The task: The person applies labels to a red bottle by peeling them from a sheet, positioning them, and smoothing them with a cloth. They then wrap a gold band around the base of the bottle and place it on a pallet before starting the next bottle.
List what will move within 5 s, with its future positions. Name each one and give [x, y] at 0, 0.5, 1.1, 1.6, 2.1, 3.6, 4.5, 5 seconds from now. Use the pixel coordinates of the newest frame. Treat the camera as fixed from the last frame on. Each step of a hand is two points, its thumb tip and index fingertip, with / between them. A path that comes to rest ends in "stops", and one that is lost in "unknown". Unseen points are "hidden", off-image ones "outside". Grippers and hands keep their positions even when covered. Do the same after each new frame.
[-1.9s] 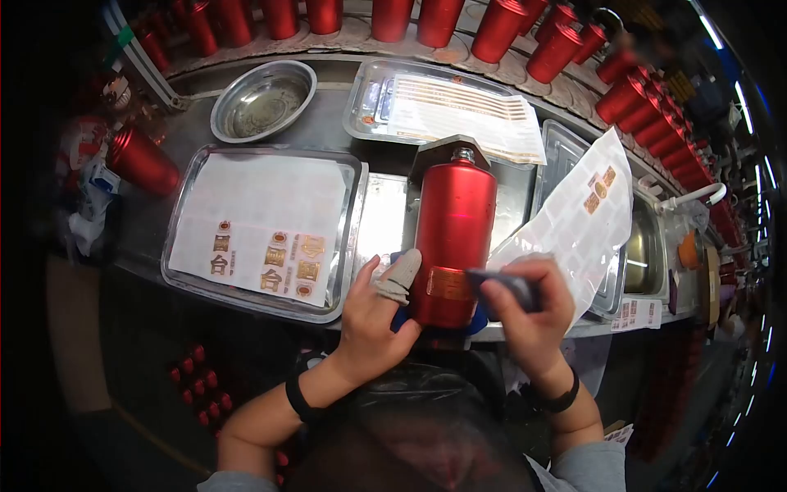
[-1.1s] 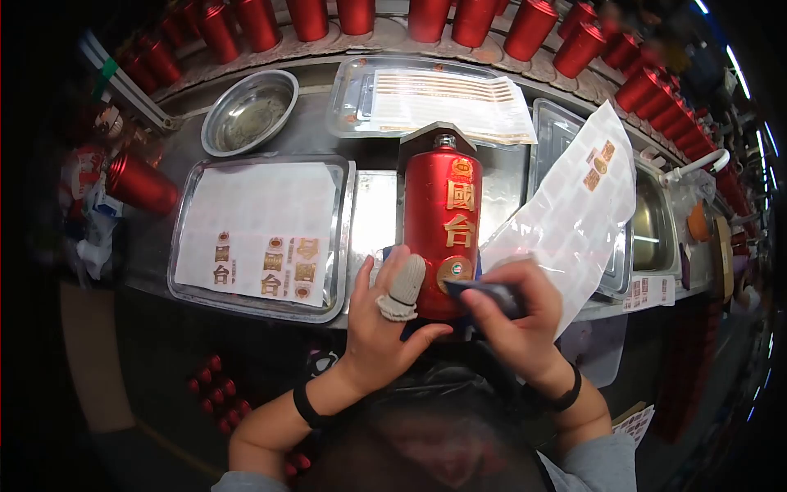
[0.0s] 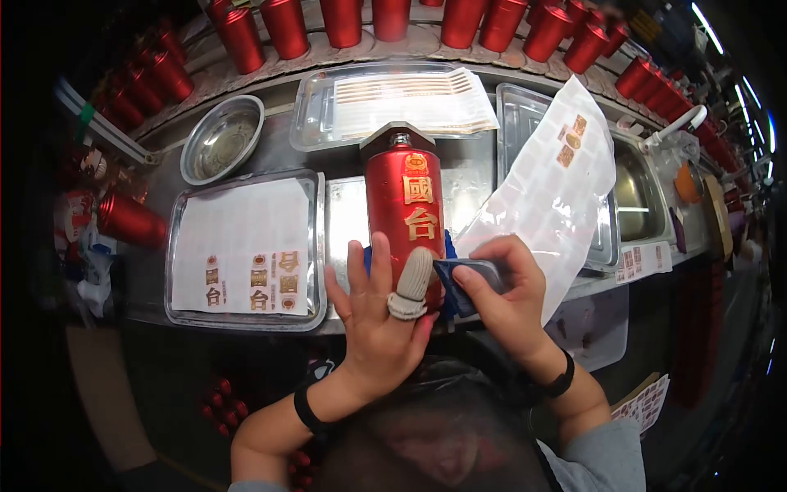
dark blue scraper: [470, 278] [489, 316] [478, 310] [471, 314] [463, 319] [456, 318] stops
left hand: [421, 312]/[423, 257] [430, 325]/[378, 250] [415, 297]/[360, 218] [406, 289]/[359, 221] [393, 273]/[355, 223] [400, 266]/[365, 220] [392, 268]/[364, 223] [384, 263]/[364, 222]
right hand: [465, 267]/[480, 258] [466, 269]/[462, 265] [444, 264]/[453, 263] [445, 267]/[448, 262] [439, 268]/[447, 262] [434, 263]/[440, 260] stops

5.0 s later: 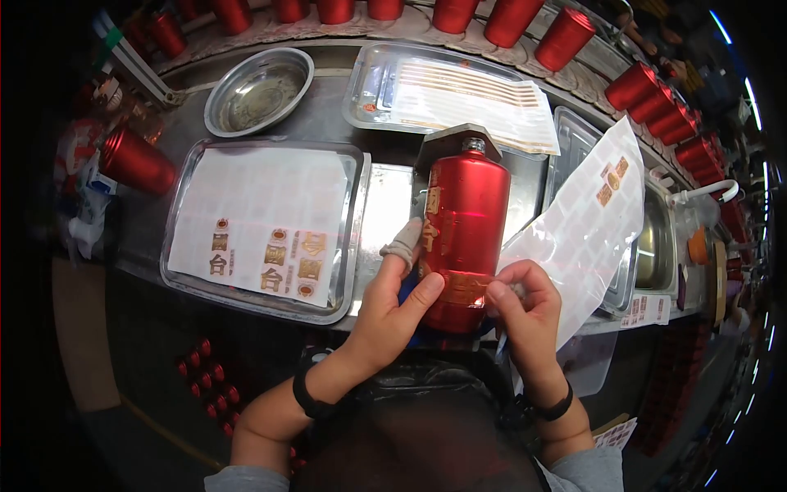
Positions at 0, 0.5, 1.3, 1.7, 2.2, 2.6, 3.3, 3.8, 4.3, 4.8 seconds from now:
left hand: [440, 278]/[418, 224] [443, 278]/[421, 225] [459, 285]/[426, 221] [455, 276]/[428, 222] stops

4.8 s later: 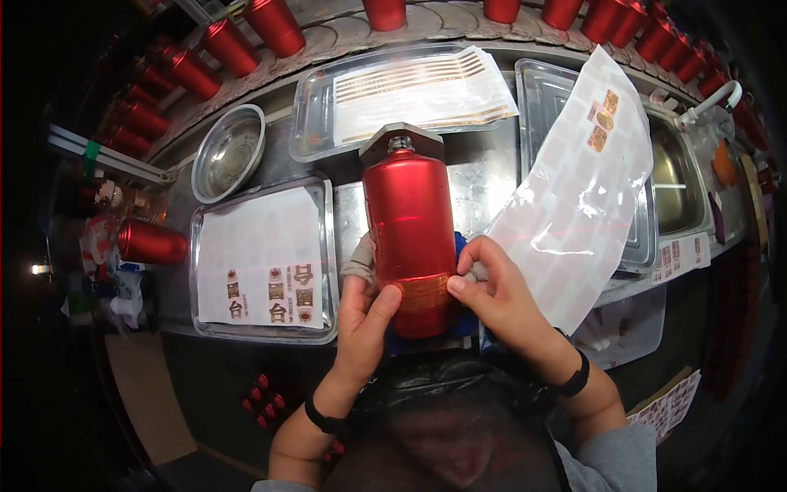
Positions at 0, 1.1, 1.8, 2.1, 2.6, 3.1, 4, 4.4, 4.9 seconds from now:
red bottle with gold lettering: [411, 237] [406, 240] [401, 242] [396, 242] [386, 249] [371, 260] [393, 251] [413, 243] [412, 247]
dark blue scraper: [484, 338] [471, 331] [477, 292] [482, 298] [442, 347] [432, 318] [503, 282] [494, 264] [461, 297]
rectangular gold label: [423, 293] [412, 295] [409, 297] [405, 297] [394, 302] [382, 304] [419, 294] [435, 289] [417, 295]
left hand: [395, 286]/[375, 237] [392, 285]/[374, 235] [395, 300]/[372, 239] [390, 297]/[370, 239] [386, 288]/[371, 237] [409, 336]/[363, 266] [427, 314]/[442, 276] [428, 314]/[450, 293] [388, 326]/[406, 312]
right hand: [448, 280]/[463, 273] [441, 274]/[461, 277] [468, 288]/[482, 250] [471, 287]/[483, 273] [443, 353]/[427, 346] [441, 340]/[421, 327] [506, 258]/[510, 249] [482, 262]/[498, 252] [454, 304]/[463, 297]

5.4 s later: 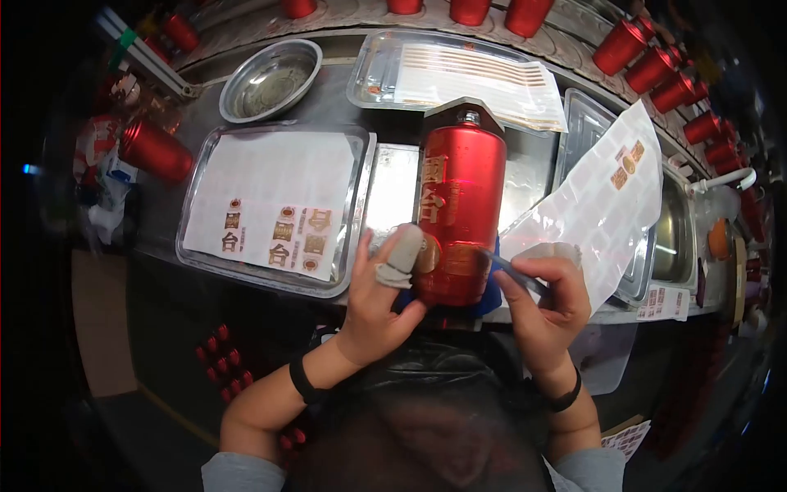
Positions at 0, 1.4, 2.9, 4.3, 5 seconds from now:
dark blue scraper: [519, 277] [502, 311] [491, 317] [553, 108] [532, 107]
left hand: [416, 296]/[418, 244] [425, 294]/[419, 234] [462, 297]/[485, 237] [408, 179]/[386, 103] [380, 140]/[361, 90]
right hand: [498, 275]/[518, 266] [488, 327]/[497, 300] [480, 320]/[493, 299] [545, 74]/[549, 77] [520, 75]/[517, 68]

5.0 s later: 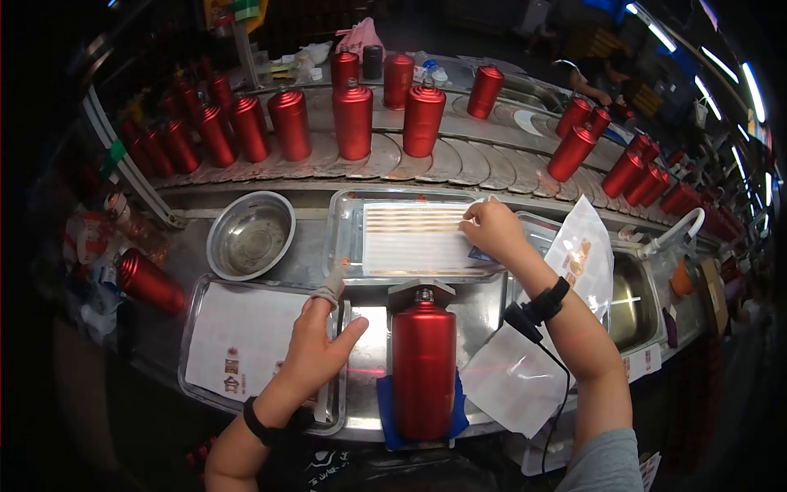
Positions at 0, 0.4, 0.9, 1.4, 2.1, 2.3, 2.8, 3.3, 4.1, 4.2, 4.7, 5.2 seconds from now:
dark blue scraper: [481, 255] [479, 261] hidden hidden [559, 379] [596, 434] [563, 435] [542, 434] hidden hidden hidden hidden
thin gold band strip: [417, 230] [418, 230] [438, 231] [438, 236] [539, 380] [538, 461] [533, 476] [485, 440] [443, 446] [442, 444] stops
left hand: [358, 324]/[337, 277] [354, 327]/[332, 287] [350, 328]/[335, 286] [348, 331]/[333, 286] [464, 330]/[473, 280] [443, 431]/[459, 378] [501, 444]/[509, 398] [436, 455]/[448, 428] [410, 439]/[403, 408] [408, 437]/[400, 406] [416, 432]/[393, 389] [416, 431]/[391, 389]
right hand: [468, 227]/[466, 218] [471, 234]/[468, 231] [464, 228]/[470, 224] [458, 233]/[461, 230] [516, 358]/[515, 336] [544, 420]/[549, 411] [531, 445]/[534, 440] [521, 404]/[518, 398] [465, 433]/[471, 435] [466, 431]/[472, 431] stops

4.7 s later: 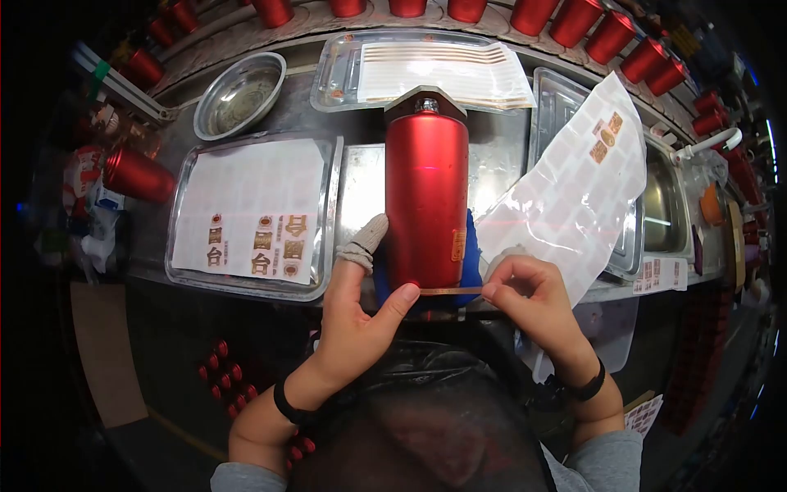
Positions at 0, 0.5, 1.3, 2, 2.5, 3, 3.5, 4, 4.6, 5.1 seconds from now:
rectangular gold label: hidden hidden hidden hidden hidden hidden hidden [457, 247] [441, 246] [423, 246]
thin gold band strip: [449, 292] [447, 289] [444, 289] [472, 285] [439, 290] [439, 293] [459, 287] [450, 290] [451, 288] [434, 291]
left hand: [412, 287]/[384, 224] [412, 286]/[382, 224] [401, 309]/[405, 289] [444, 303]/[438, 304] [398, 296]/[402, 291] [413, 295]/[416, 289] [434, 302]/[447, 296] [423, 300]/[434, 295] [426, 298]/[438, 297] [404, 298]/[409, 293]
right hand: [487, 290]/[491, 295] [482, 288]/[486, 291] [478, 285]/[484, 289] [466, 282]/[475, 285] [472, 288]/[479, 290] [463, 296]/[473, 297] [463, 288]/[474, 288] [459, 290]/[468, 291] stops

